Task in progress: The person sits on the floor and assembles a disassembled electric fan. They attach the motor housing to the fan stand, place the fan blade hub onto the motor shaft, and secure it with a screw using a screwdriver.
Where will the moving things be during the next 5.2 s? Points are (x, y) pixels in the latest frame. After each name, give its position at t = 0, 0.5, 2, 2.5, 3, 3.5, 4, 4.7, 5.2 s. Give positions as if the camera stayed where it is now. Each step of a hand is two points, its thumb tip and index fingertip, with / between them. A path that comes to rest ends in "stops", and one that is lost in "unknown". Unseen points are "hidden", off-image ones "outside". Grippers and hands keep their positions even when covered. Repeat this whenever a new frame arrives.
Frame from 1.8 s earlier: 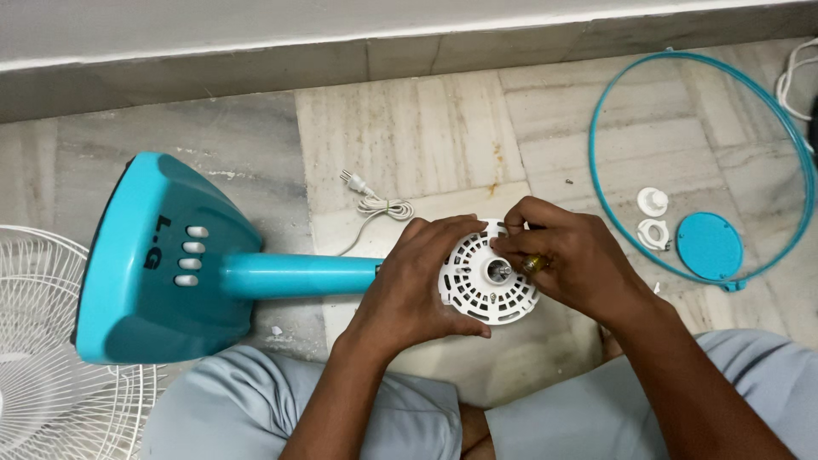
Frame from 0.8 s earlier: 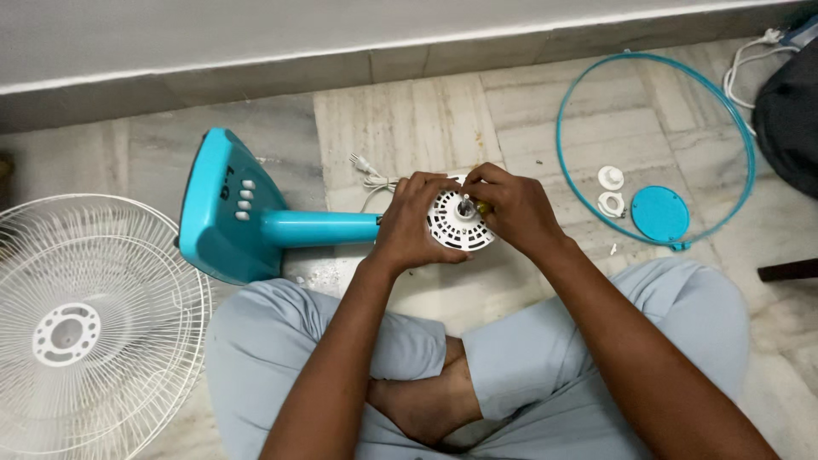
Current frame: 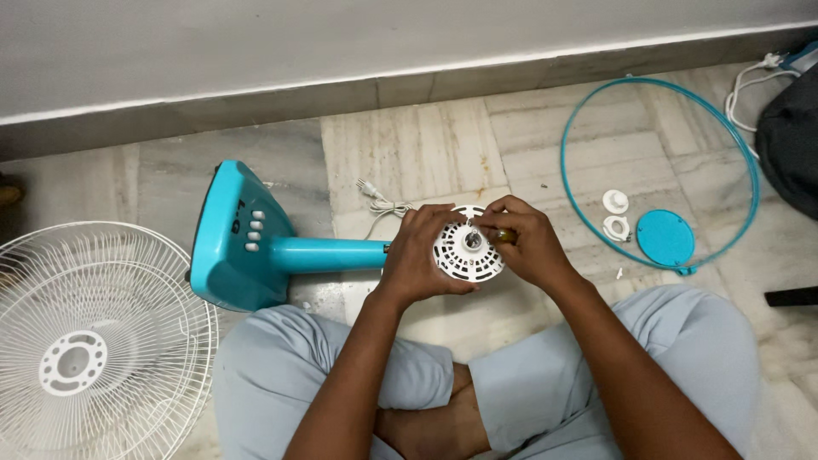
yellow-handled screwdriver: (504, 235) (492, 244) (493, 203) (488, 214) (483, 214) (487, 210) (491, 211) (486, 212) (491, 206)
right hand: (487, 233)/(476, 219) (492, 246)/(472, 226) (496, 210)/(495, 181) (503, 213)/(494, 190) (486, 219)/(478, 190) (476, 221)/(480, 187) (480, 215)/(496, 200) (487, 222)/(476, 195) (480, 222)/(490, 188)

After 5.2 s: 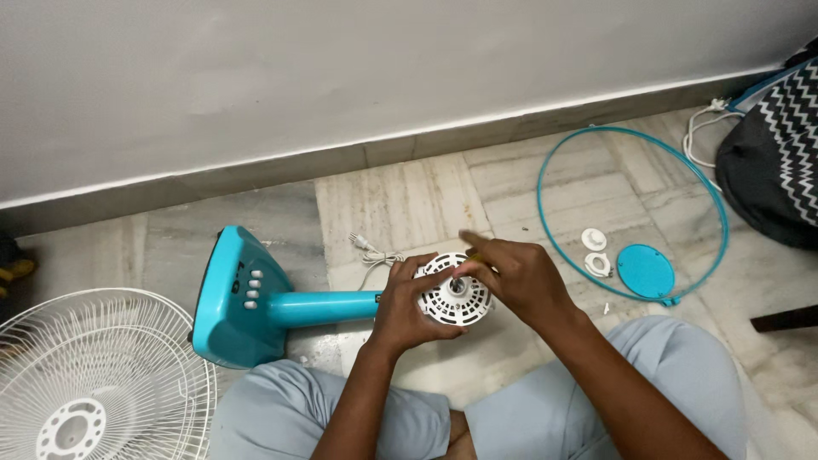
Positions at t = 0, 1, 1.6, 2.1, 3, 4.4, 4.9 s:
yellow-handled screwdriver: (472, 254) (474, 261) (475, 265) (466, 284) hidden hidden hidden
left hand: (458, 335)/(455, 271) (461, 335)/(450, 273) (460, 336)/(455, 272) (461, 333)/(450, 270) (462, 335)/(454, 269) (461, 332)/(442, 256) (457, 328)/(435, 250)
right hand: (463, 270)/(469, 238) (473, 263)/(482, 249) (479, 266)/(488, 253) (490, 304)/(480, 301) (480, 258)/(476, 251) (470, 264)/(469, 261) (478, 276)/(465, 268)

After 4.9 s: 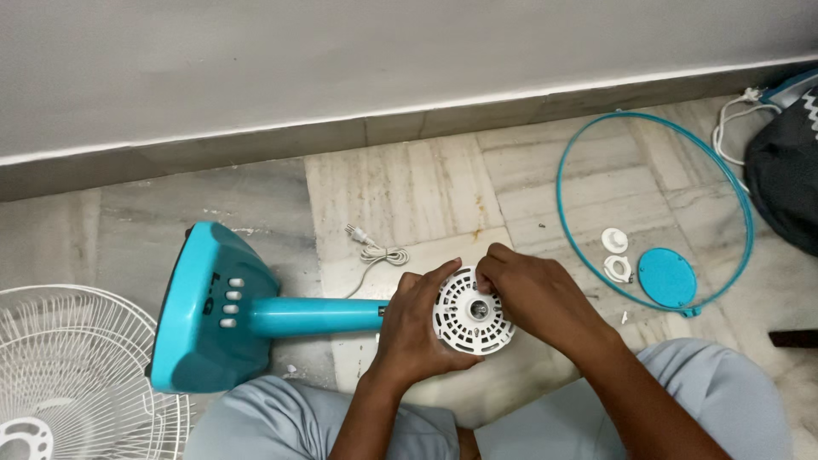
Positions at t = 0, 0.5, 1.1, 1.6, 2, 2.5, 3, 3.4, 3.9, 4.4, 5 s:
yellow-handled screwdriver: hidden (569, 272) hidden hidden hidden (527, 272) (517, 281) (504, 289) (498, 301) (501, 296) (502, 292)
left hand: (480, 354)/(457, 261) (480, 358)/(456, 264) (481, 360)/(453, 264) (481, 356)/(455, 262) (478, 362)/(472, 292) stops
right hand: (506, 293)/(491, 284) (487, 280)/(485, 274) (486, 282)/(482, 280) (499, 296)/(484, 285) (496, 285)/(488, 269) (522, 273)/(529, 249) (507, 287)/(510, 262) (516, 290)/(507, 268) (509, 304)/(499, 278) (500, 301)/(501, 270) (493, 296)/(506, 279)

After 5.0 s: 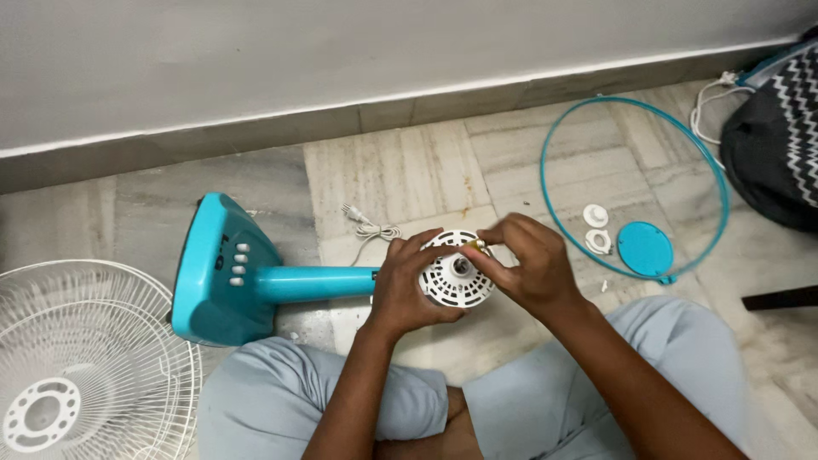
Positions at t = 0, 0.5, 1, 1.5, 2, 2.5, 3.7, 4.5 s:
yellow-handled screwdriver: (477, 244) (441, 209) (398, 166) (398, 162) (506, 176) (510, 236) (504, 235) (485, 254)
right hand: (470, 250)/(481, 233) (497, 215)/(502, 215) (431, 195)/(415, 176) (410, 190)/(413, 190) (499, 190)/(500, 154) (491, 242)/(507, 226) (488, 240)/(499, 226) (507, 253)/(484, 222)

